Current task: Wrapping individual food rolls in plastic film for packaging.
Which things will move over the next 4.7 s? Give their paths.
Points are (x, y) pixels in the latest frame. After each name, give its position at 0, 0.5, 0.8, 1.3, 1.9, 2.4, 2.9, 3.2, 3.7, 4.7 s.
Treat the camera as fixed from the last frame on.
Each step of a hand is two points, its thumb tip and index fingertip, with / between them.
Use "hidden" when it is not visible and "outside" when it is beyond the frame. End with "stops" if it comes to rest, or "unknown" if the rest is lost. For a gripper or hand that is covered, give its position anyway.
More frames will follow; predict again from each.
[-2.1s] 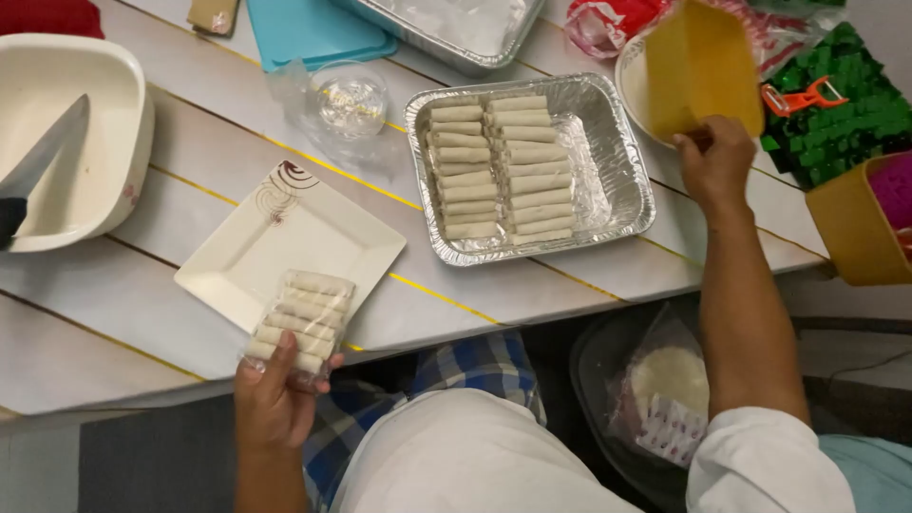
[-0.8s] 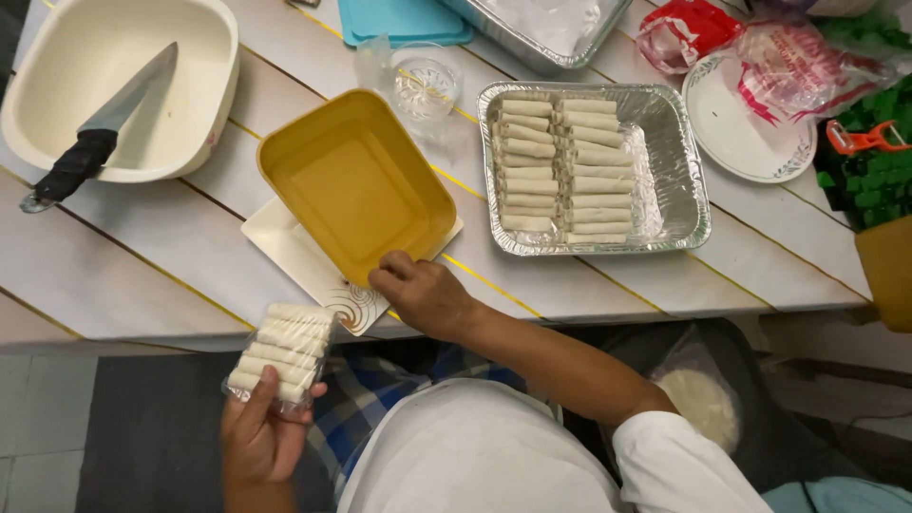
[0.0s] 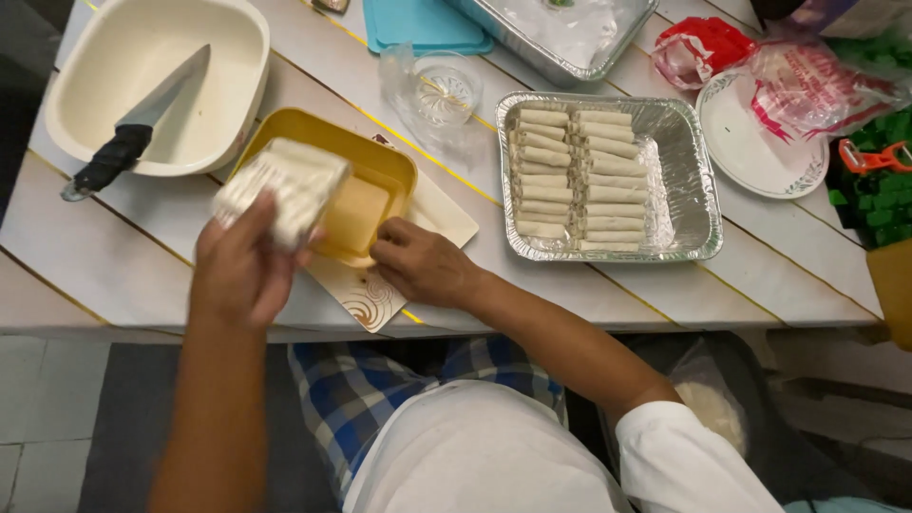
plastic-wrapped pack of spring rolls: (282, 191) (322, 142) (320, 152) (322, 142) stops
yellow plastic container: (325, 185) (338, 163) (352, 158) (349, 160) (328, 141) (319, 133) (325, 130) (326, 132) (329, 87) (329, 87)
square white plate with swirls: (370, 239) (370, 239) (370, 239) (370, 239) (370, 239) (373, 231) (400, 243) (415, 255) (422, 263) (426, 259)
large white bowl: (158, 83) (158, 83) (158, 83) (158, 83) (158, 83) (158, 83) (158, 83) (158, 83) (158, 83) (115, 69)
left hand: (271, 184)/(278, 176) (323, 132)/(309, 137) (317, 141)/(286, 151) (306, 182)/(268, 147) (327, 219)/(311, 200) (315, 210)/(303, 187) (315, 198)/(307, 180) (313, 204)/(306, 188) (296, 212)/(280, 161) (183, 168)/(149, 126)
right hand: (374, 263)/(377, 260) (382, 246)/(387, 237) (386, 243)/(394, 232) (385, 243)/(394, 231) (403, 309)/(393, 250) (411, 286)/(401, 275) (443, 301)/(431, 293) (466, 307)/(454, 304) (466, 307)/(460, 304) (470, 301)/(461, 295)

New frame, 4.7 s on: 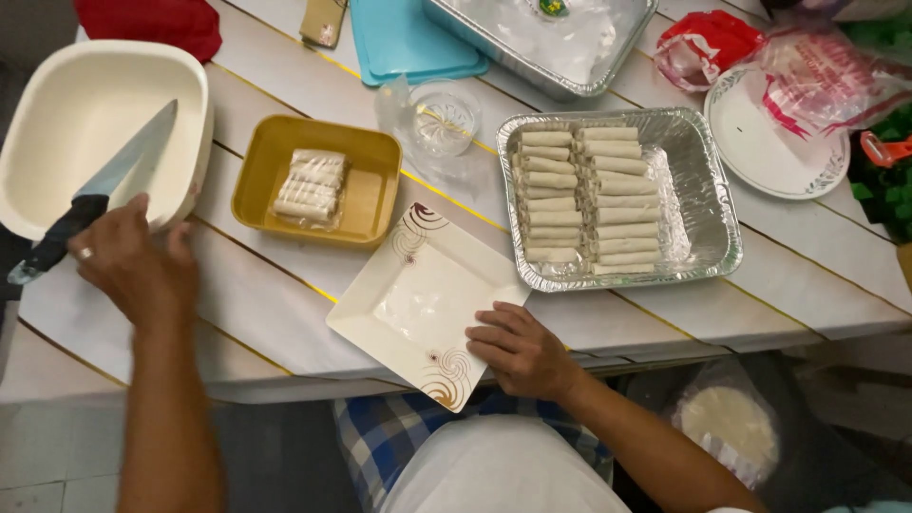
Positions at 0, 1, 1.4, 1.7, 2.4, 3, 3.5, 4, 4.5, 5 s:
square white plate with swirls: (430, 305) (426, 296) (429, 296) (416, 289) (408, 287) stops
large white bowl: (105, 140) (208, 142) stops
pack of clear bags with green label: (551, 23) (551, 23) (551, 23) (551, 23) (551, 23) (551, 23) (551, 23) (585, 39) (584, 47) (573, 36)
left hand: (180, 233)/(142, 200) (304, 236)/(276, 216) (354, 288)/(348, 268) (337, 261)/(336, 255) (322, 256)/(320, 253) (320, 256)/(316, 248) (316, 253)/(313, 248) (316, 257)/(312, 249) (320, 259)/(314, 252) (320, 252)/(316, 246)
right hand: (478, 353)/(468, 347) (499, 334)/(477, 336) (504, 337)/(478, 336) (492, 354)/(485, 334) (529, 331)/(531, 314) (594, 104)/(600, 78) (595, 68)/(589, 80) (661, 8)/(656, 9) (619, 75)/(624, 80) (588, 89)/(602, 68)

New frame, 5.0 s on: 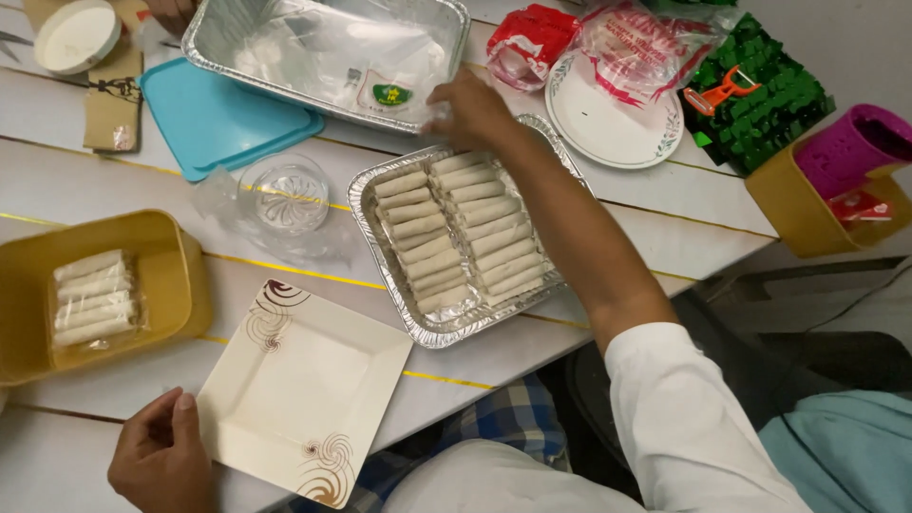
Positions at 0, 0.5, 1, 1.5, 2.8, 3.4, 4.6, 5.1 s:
large foil tray: (328, 53) (328, 53) (326, 55) (323, 64) (322, 68) (333, 73) stops
pack of clear bags with green label: (385, 84) (362, 67) (338, 72) stops
small clear plastic bag: hidden hidden hidden hidden hidden (448, 52) (461, 61) (506, 55)
left hand: (181, 399)/(175, 393) (175, 397)/(170, 391) (177, 397)/(169, 391) (176, 395)/(168, 390) (171, 394)/(166, 389) (172, 394)/(164, 389) (172, 396)/(164, 391) (168, 416)/(155, 409)
right hand: (418, 132)/(427, 105) (418, 92)/(408, 88) (325, 106)/(320, 66) (284, 140)/(287, 81) (431, 70)/(440, 40) (471, 50)/(468, 32) (477, 20)/(474, 7) outside

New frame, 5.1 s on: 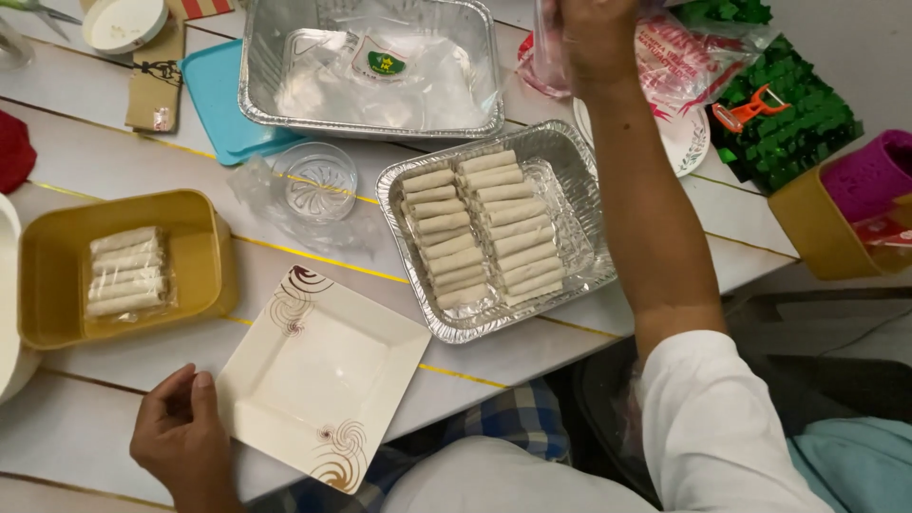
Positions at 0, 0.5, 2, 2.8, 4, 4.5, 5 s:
small clear plastic bag: (551, 50) (354, 418) (318, 439) (335, 448) (380, 458) (401, 460) (415, 458)
left hand: (200, 377)/(188, 369) (343, 457)/(285, 370) (281, 407)/(294, 418) (328, 425)/(307, 389) (349, 416)/(359, 429) (362, 424)/(368, 441) (388, 421)/(387, 424)
right hand: outside (356, 385)/(346, 371) (357, 373)/(347, 365) (336, 387)/(330, 393) (367, 419)/(360, 417) (370, 410)/(384, 426) (386, 407)/(410, 416)

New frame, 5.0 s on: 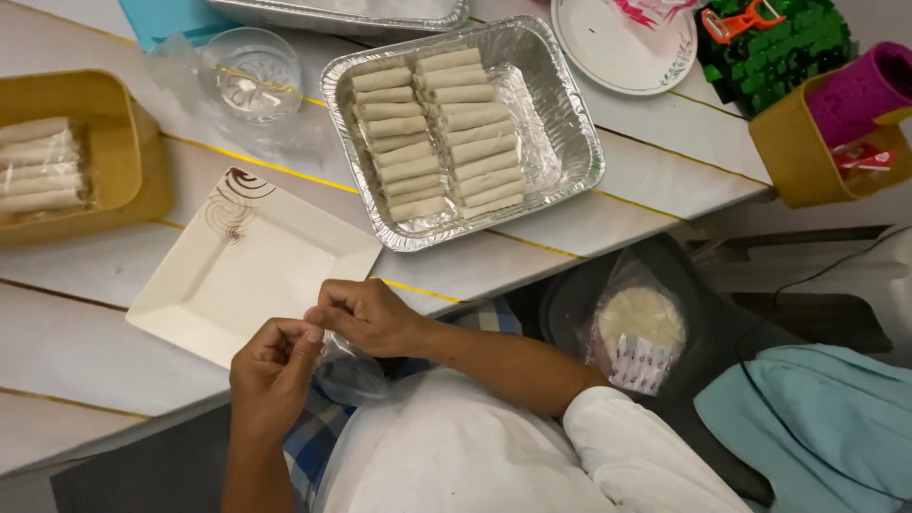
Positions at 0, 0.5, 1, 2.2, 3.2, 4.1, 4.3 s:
small clear plastic bag: (343, 366) (341, 358) (350, 351) (345, 353) (346, 346) stops
left hand: (316, 330)/(317, 335) (302, 315)/(307, 353) (322, 325)/(318, 326) (323, 322)/(318, 331) (305, 304)/(313, 323) (316, 295)/(320, 332) (326, 306)/(319, 341)
right hand: (308, 312)/(338, 324) (317, 317)/(318, 328) (323, 305)/(329, 316) (331, 309)/(352, 330) (340, 308)/(326, 313) (341, 306)/(361, 318) (340, 306)/(375, 324)

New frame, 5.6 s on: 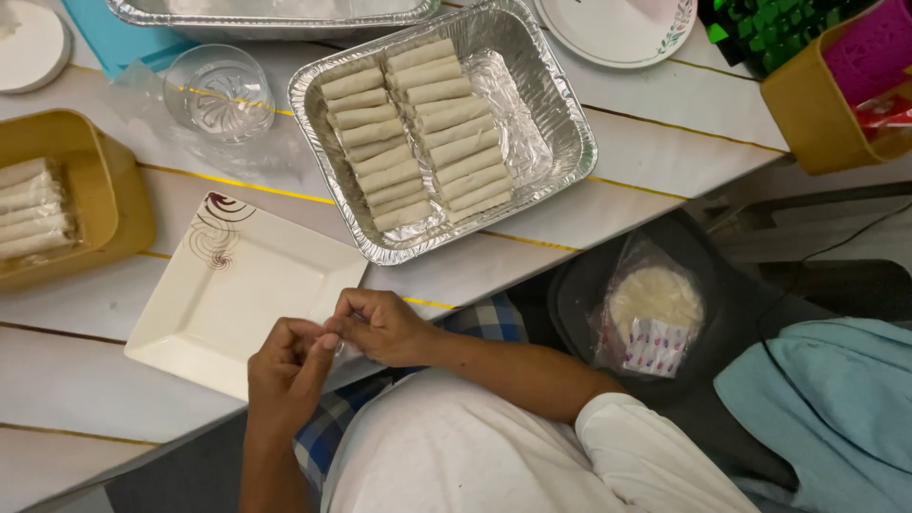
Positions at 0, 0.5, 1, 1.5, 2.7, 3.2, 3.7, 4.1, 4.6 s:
small clear plastic bag: (342, 359) (333, 359) (321, 360) (313, 358) (332, 367) (328, 367) (330, 353) (325, 361) (321, 370)
left hand: (332, 336)/(326, 342) (308, 329)/(313, 340) (288, 330)/(293, 368) (281, 329)/(285, 336) (320, 356)/(318, 359) (317, 356)/(311, 347) (312, 344)/(297, 308) (316, 345)/(315, 337) (322, 352)/(316, 322)
right hand: (327, 323)/(345, 332) (336, 335)/(327, 337) (324, 329)/(319, 335) (313, 326)/(332, 338) (317, 337)/(354, 343) (322, 332)/(354, 346) (331, 321)/(338, 332) (327, 334)/(336, 339) (320, 351)/(345, 352)

